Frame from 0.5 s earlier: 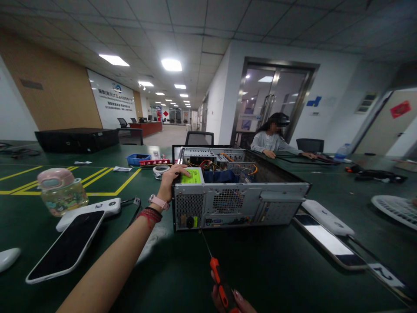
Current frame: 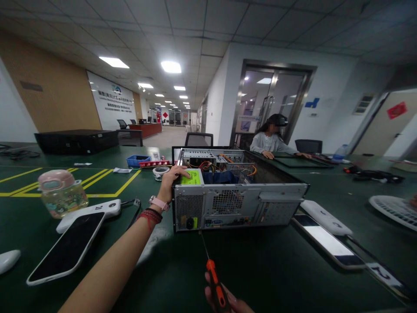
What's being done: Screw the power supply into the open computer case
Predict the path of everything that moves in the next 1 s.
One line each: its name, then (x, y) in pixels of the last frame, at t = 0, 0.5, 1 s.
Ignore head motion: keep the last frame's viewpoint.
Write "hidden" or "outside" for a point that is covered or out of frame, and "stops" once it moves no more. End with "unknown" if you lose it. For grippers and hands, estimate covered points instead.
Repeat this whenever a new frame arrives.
orange and black screwdriver: hidden (199, 265) (164, 250)

